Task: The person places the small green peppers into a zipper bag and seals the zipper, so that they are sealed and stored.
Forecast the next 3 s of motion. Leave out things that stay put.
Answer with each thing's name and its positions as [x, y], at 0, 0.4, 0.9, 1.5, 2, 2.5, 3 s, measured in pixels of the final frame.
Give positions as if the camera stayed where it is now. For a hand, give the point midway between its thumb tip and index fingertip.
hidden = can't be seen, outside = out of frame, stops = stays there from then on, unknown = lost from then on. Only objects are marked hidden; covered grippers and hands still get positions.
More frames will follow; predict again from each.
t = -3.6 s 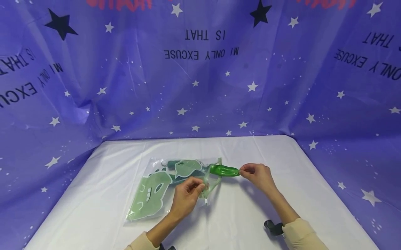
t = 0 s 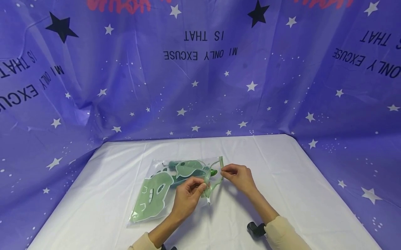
clear zipper bag with green dinosaur print: [176, 188] [176, 188] [180, 190] [180, 190] [181, 180] [179, 176] [179, 176]
left hand: [205, 186] [207, 184] [222, 209] [222, 229] [209, 200] [207, 195] [208, 199]
right hand: [221, 173] [224, 189] [218, 181] [220, 182] [218, 181] [215, 196] [215, 200]

